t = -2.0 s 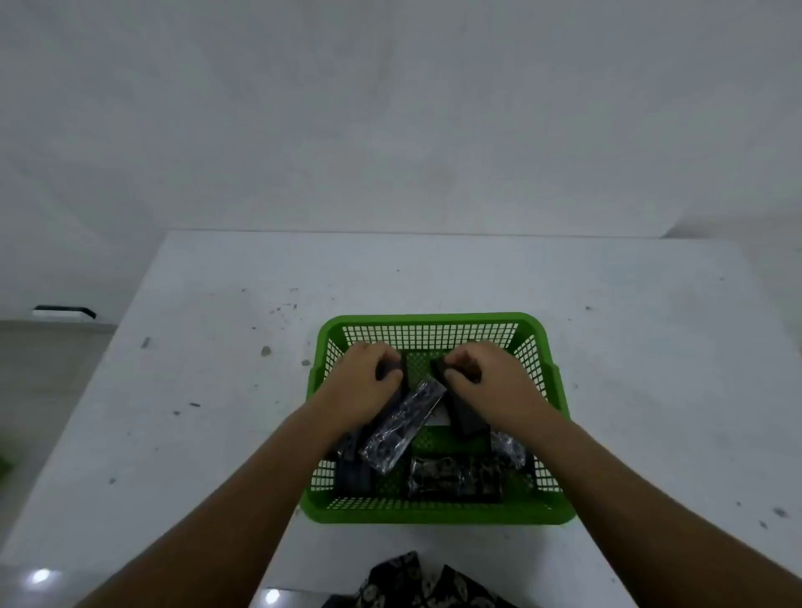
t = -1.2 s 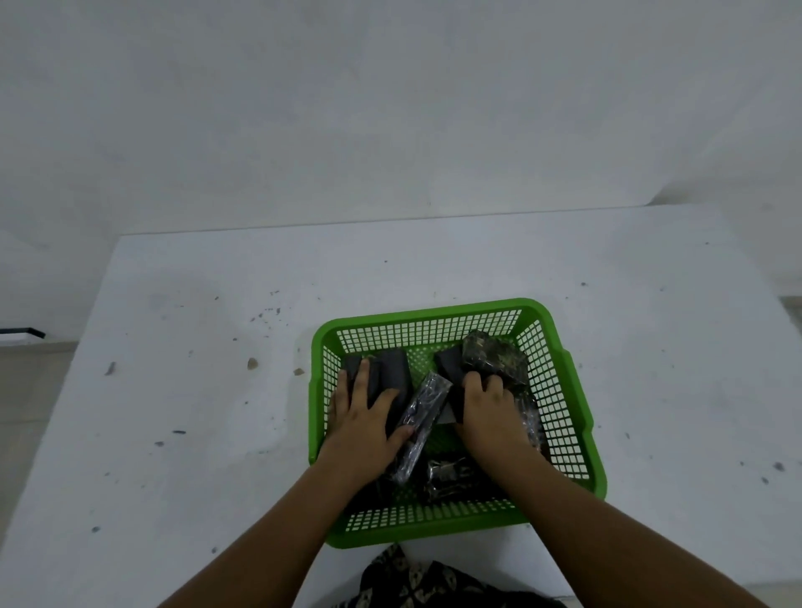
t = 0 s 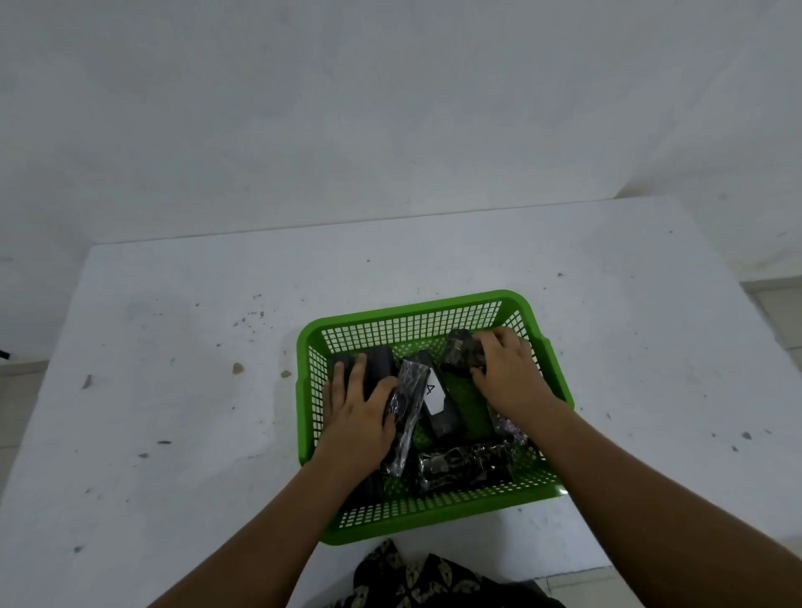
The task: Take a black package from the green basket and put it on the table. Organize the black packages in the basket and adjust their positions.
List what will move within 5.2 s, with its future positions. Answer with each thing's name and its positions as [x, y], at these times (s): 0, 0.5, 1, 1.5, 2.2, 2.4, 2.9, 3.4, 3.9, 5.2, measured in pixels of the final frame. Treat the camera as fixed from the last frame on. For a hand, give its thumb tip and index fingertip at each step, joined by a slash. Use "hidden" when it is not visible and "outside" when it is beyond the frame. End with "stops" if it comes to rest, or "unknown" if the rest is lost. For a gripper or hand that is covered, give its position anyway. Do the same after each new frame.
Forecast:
squarish mottled black package: [474, 352] [472, 327] [574, 343] [569, 368] [584, 372] stops
long shiny plastic-wrapped package: [406, 415] [408, 412] [415, 393] [445, 385] [465, 368] [466, 373] [463, 379] stops
flat black package with white A label: [434, 394] [434, 394] [434, 394] [434, 394] [434, 394] [434, 394] [417, 377] [425, 395] stops
patterned black roll package: [462, 466] [462, 466] [462, 466] [462, 466] [462, 466] [462, 466] [462, 466] [462, 466] [457, 466] [483, 460]
long black package with yellowish A label: [345, 380] [345, 380] [345, 380] [345, 380] [345, 380] [345, 380] [345, 380] [350, 397] [358, 405] [364, 415]
left hand: [390, 407]/[396, 375] [401, 408]/[404, 383] [423, 412]/[401, 386] [453, 372]/[431, 361] [474, 363]/[471, 348] [475, 366]/[459, 344] [462, 373]/[458, 362] [397, 393]/[390, 358] [369, 402]/[350, 356] [365, 427]/[353, 389]
right hand: [473, 367]/[475, 338] [472, 352]/[483, 317] [567, 363]/[598, 345] [565, 353]/[571, 349] [526, 363]/[520, 354] [527, 365]/[520, 356] [526, 367]/[519, 359] [499, 381]/[495, 368] [472, 425]/[470, 419] [491, 478]/[478, 432]

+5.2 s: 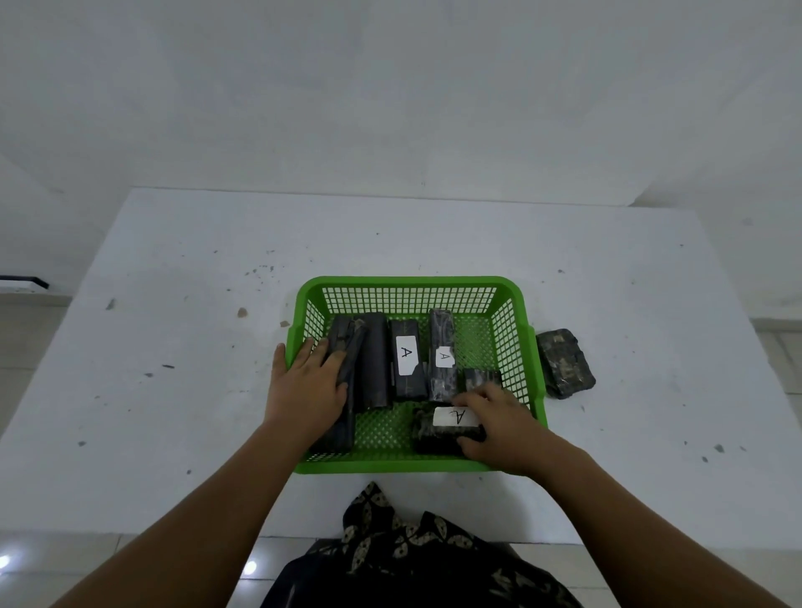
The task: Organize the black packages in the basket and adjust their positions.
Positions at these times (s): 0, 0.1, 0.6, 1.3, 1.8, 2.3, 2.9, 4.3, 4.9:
long black package with yellowish A label: [347, 364] [348, 364] [347, 358] [366, 325] [370, 335] [388, 337] [383, 359] [389, 351] [391, 349]
matte black package with white A label: [336, 430] [336, 430] [336, 430] [336, 430] [336, 430] [336, 430] [336, 430] [327, 324] [337, 362]
left hand: [347, 375]/[342, 341] [347, 376]/[343, 342] [360, 385]/[342, 334] [370, 345]/[343, 311] [373, 352]/[353, 326] [390, 350]/[375, 321] [352, 344]/[365, 328] [328, 330]/[325, 312] [327, 400]/[327, 368]
right hand: [456, 439]/[451, 398] [465, 439]/[456, 397] [443, 412]/[448, 402] [418, 393]/[418, 390] [436, 400]/[432, 394] [439, 405]/[436, 397] [424, 398]/[421, 391] [378, 400]/[382, 352] [363, 361]/[394, 346]

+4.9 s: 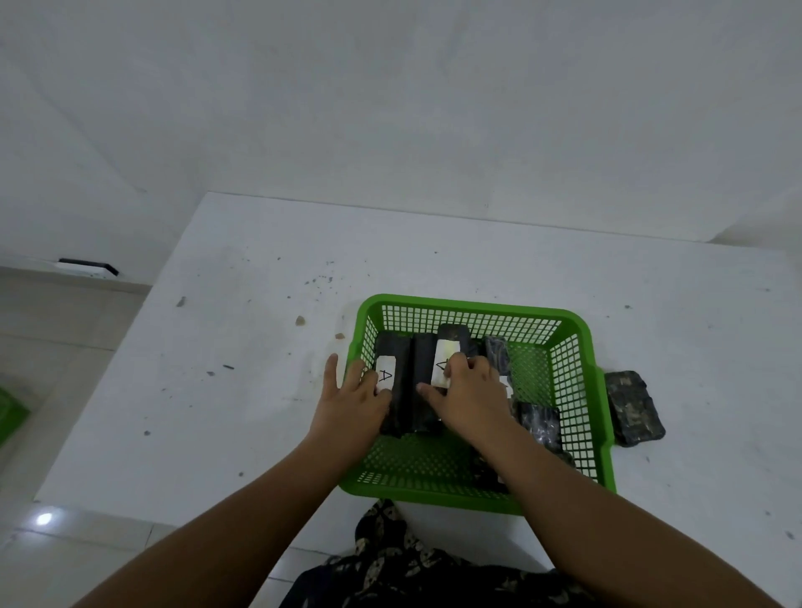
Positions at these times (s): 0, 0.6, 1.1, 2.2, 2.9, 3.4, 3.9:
long black package with yellowish A label: [446, 374] [430, 386] [407, 455] [414, 462] stops
matte black roll package: [422, 382] [422, 382] [422, 382] [418, 370] [422, 377] [429, 364] [428, 376]
left hand: [379, 420]/[380, 387] [363, 349]/[339, 311] [382, 345]/[364, 312] [380, 333]/[367, 312] [380, 341]/[365, 311] [459, 390]/[463, 377] [444, 451]/[448, 433]
right hand: [419, 384]/[450, 372] [443, 421]/[444, 395] [422, 474]/[413, 450] [417, 389]/[437, 359] [415, 395]/[420, 379] [514, 465]/[513, 434] [507, 467]/[504, 445]

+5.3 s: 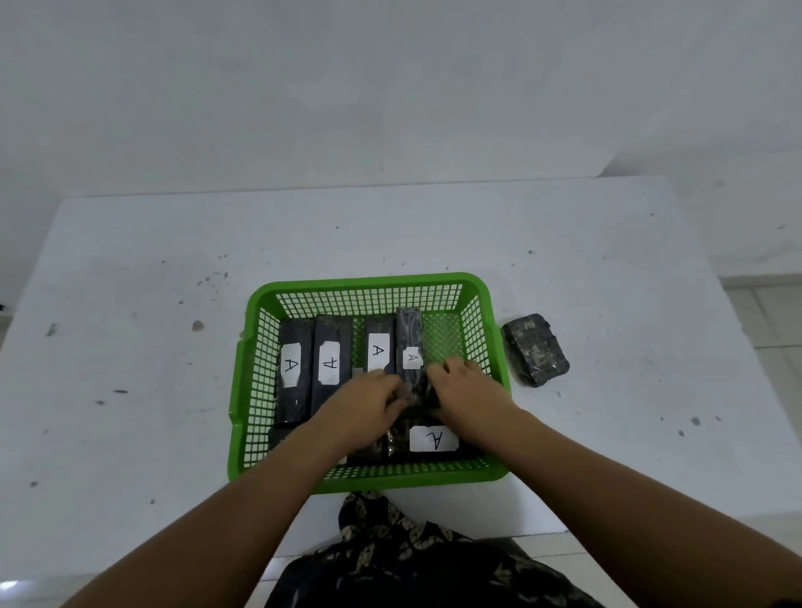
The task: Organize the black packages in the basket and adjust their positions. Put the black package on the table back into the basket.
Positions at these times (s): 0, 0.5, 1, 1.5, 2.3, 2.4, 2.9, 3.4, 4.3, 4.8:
squarish mottled black package: [535, 349] [535, 349] [535, 349] [535, 349] [535, 349] [535, 349] [525, 342] [527, 320] [432, 325] [434, 328]
left hand: [406, 400]/[404, 396] [392, 382]/[404, 343] [374, 378]/[379, 344] [295, 334]/[292, 310] [278, 349]/[276, 311] [280, 350]/[277, 314] [378, 306]/[388, 267] [390, 316]/[390, 274] [376, 311]/[388, 266] [365, 314]/[375, 270]
right hand: [441, 402]/[434, 371] [455, 399]/[446, 397] [408, 383]/[405, 357] [457, 390]/[425, 366] [456, 384]/[443, 379] [450, 376]/[444, 374] [520, 336]/[531, 322] [514, 330]/[541, 304] [426, 325]/[455, 309] [428, 349]/[432, 327]

